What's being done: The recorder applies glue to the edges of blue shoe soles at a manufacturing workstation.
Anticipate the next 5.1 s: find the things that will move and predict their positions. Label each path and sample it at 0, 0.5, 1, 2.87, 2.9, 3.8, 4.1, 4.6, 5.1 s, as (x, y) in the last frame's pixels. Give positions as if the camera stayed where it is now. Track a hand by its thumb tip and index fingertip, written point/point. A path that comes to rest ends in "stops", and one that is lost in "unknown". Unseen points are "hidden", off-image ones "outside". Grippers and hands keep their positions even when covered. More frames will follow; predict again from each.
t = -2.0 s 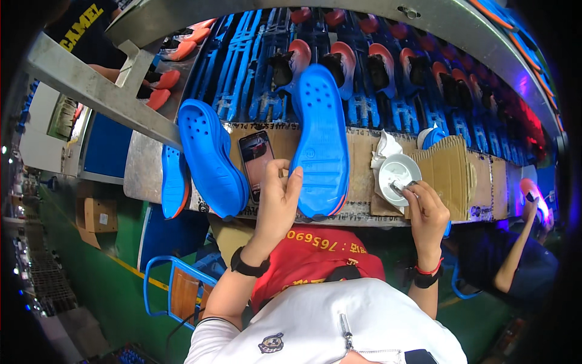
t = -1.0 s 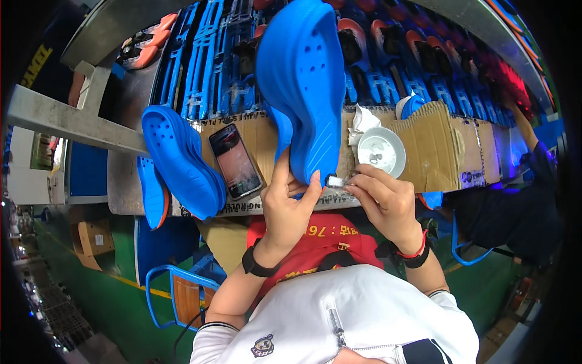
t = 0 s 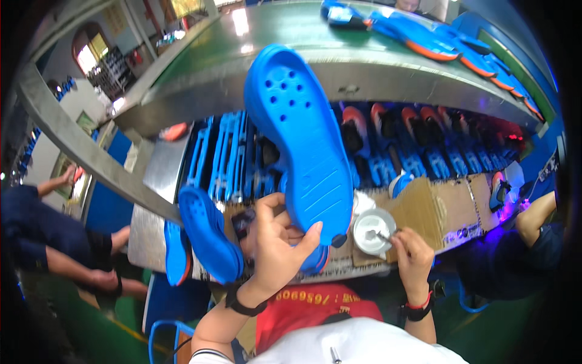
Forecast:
small glue brush: (382, 237) (379, 239) (375, 238) (341, 256) (341, 256) (391, 238) (392, 239) (383, 236) (375, 233)
blue shoe sole: (305, 146) outside hidden hidden hidden outside outside hidden hidden
blue shoe sole: (207, 235) (207, 235) (207, 235) (318, 194) (320, 194) (381, 72) (353, 23) hidden hidden
left hand: (320, 227)/(288, 196) outside (203, 247)/(185, 245) (322, 251)/(300, 225) (322, 251)/(300, 225) (380, 101)/(368, 94) (364, 23)/(367, 32) (344, 149)/(328, 87) (202, 251)/(191, 252)
right hand: (397, 239)/(400, 235) (394, 241)/(398, 238) (388, 239)/(393, 234) (350, 260)/(355, 253) (350, 260)/(355, 252) (403, 243)/(407, 240) (403, 243)/(407, 239) (395, 240)/(399, 235) (383, 233)/(386, 229)

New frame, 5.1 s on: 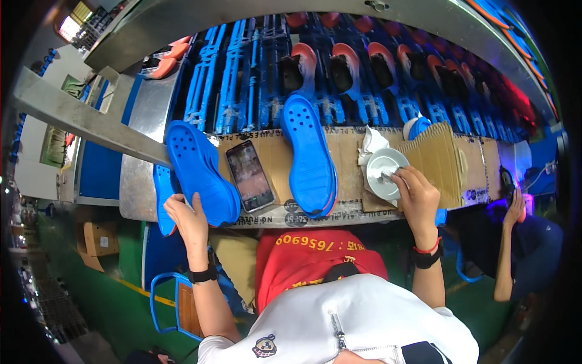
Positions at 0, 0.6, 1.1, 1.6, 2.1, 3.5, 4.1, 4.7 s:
small glue brush: (389, 177) (382, 175) (389, 180) (362, 190) (360, 194) (391, 181) (388, 185) (360, 195)
blue shoe sole: (200, 173) (205, 158) (317, 124) (333, 115) (344, 117) hidden hidden hidden
blue shoe sole: (309, 155) (309, 155) (309, 155) (309, 155) (309, 155) (309, 155) (302, 142) (309, 124)
left hand: (195, 195)/(184, 197) (204, 201)/(197, 178) (332, 191)/(314, 158) (335, 190)/(318, 162) (337, 192)/(319, 162) (310, 176)/(296, 145) (324, 191)/(322, 169) (327, 191)/(317, 169)
right hand: (397, 178)/(401, 174) (387, 176)/(391, 174) (400, 184)/(404, 178) (371, 196)/(376, 189) (370, 197)/(375, 190) (403, 182)/(408, 177) (399, 189)/(403, 183) (371, 201)/(376, 194)

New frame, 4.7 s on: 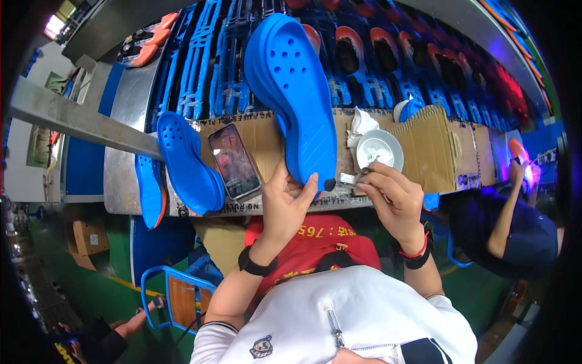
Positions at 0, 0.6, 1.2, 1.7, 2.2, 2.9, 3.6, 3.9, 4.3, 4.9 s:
small glue brush: (351, 179) (340, 185) (374, 168) (387, 168) (385, 166) (378, 168) (375, 161) (372, 161) (380, 161) (368, 179)
blue shoe sole: (296, 102) (317, 99) (300, 86) hidden hidden hidden hidden hidden hidden hidden
blue shoe sole: (188, 164) (188, 164) (188, 164) (188, 164) (188, 164) (189, 163) (232, 143) (292, 128) (313, 106) (323, 95)
left hand: (316, 175)/(304, 152) (321, 177)/(306, 148) (321, 171)/(304, 141) (395, 95)/(330, 31) unknown
right hand: (363, 185)/(368, 178) (352, 189)/(357, 180) (383, 173)/(386, 167) (398, 171)/(403, 168) (396, 170)/(401, 167) (389, 169)/(394, 166) (383, 163)/(386, 160) (378, 164)/(381, 162) (390, 163)/(394, 160) (382, 179)/(387, 171)

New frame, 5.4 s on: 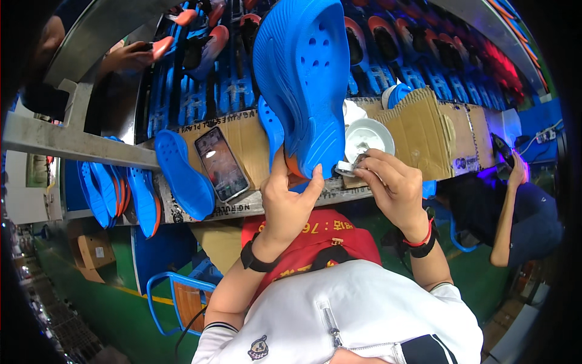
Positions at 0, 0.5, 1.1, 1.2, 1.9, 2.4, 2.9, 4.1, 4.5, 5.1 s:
small glue brush: (348, 167) (360, 164) (391, 159) (387, 158) (370, 159) (370, 160) (325, 179) (369, 154) (382, 159) (368, 156)
blue shoe sole: (306, 91) (327, 86) hidden hidden hidden hidden hidden outside outside hidden
blue shoe sole: (271, 129) (271, 129) (271, 129) (271, 129) (290, 142) (270, 117) (278, 93) (282, 54) hidden hidden
left hand: (319, 169)/(291, 136) (324, 165)/(299, 132) outside unknown
right hand: (359, 173)/(364, 166) (371, 165)/(374, 158) (405, 162)/(409, 157) (401, 162)/(405, 157) (381, 161)/(385, 155) (378, 164)/(382, 158) (337, 182)/(341, 174) (380, 159)/(385, 156) (393, 161)/(397, 158) (385, 157)/(388, 155)

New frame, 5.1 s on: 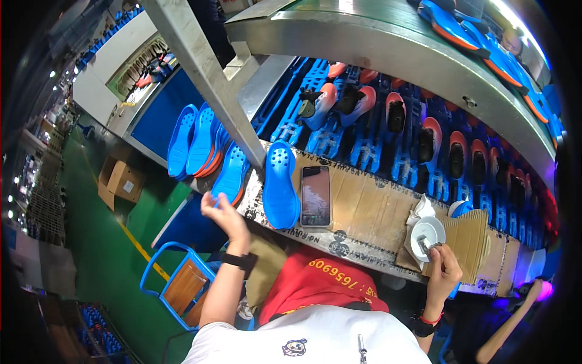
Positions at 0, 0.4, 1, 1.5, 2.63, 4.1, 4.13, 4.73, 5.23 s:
small glue brush: (424, 246) (423, 242) (423, 241) (421, 240) (407, 243) (424, 247) (422, 247) (420, 247) (390, 248)
blue shoe sole: (231, 176) (228, 178) (293, 188) (381, 181) (412, 174) hidden hidden hidden hidden
blue shoe sole: (281, 185) (281, 185) (281, 185) (281, 185) (281, 185) (281, 185) (281, 186) (342, 172) (399, 176)
left hand: (223, 193)/(209, 192) (212, 195)/(213, 193) (300, 233)/(294, 211) (377, 233)/(376, 211) (391, 236)/(390, 207) (262, 209)/(249, 194) (264, 212)/(250, 199) (337, 225)/(333, 202) (373, 238)/(370, 218)
right hand: (436, 251)/(438, 251) (426, 250)/(431, 250) (431, 241)/(434, 241) (425, 243)/(428, 241) (412, 250)/(418, 245) (433, 252)/(437, 249) (431, 252)/(436, 249) (424, 252)/(429, 248) (398, 253)/(404, 249)

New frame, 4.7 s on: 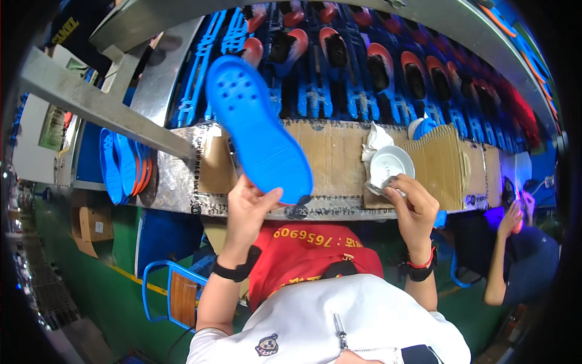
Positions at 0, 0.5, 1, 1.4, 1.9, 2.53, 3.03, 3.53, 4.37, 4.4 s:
small glue brush: (384, 186) (347, 198) (351, 195) (389, 184) (401, 181) (400, 181) (398, 185) (400, 188) (389, 181) (389, 181)
blue shoe sole: (259, 132) (328, 114) (340, 117) (343, 97) outside outside outside outside hidden hidden
left hand: (279, 190)/(267, 166) (323, 192)/(313, 170) (327, 194)/(314, 168) (332, 184)/(313, 148) (373, 27)/(332, 4) outside outside outside (142, 188)/(139, 187) (137, 194)/(139, 193)
right hand: (390, 190)/(396, 184) (359, 201)/(364, 195) (360, 200)/(367, 193) (398, 190)/(402, 185) (415, 188)/(419, 185) (411, 187)/(417, 184) (408, 189)/(414, 186) (411, 192)/(416, 189) (400, 183)/(405, 180) (399, 183)/(404, 180)

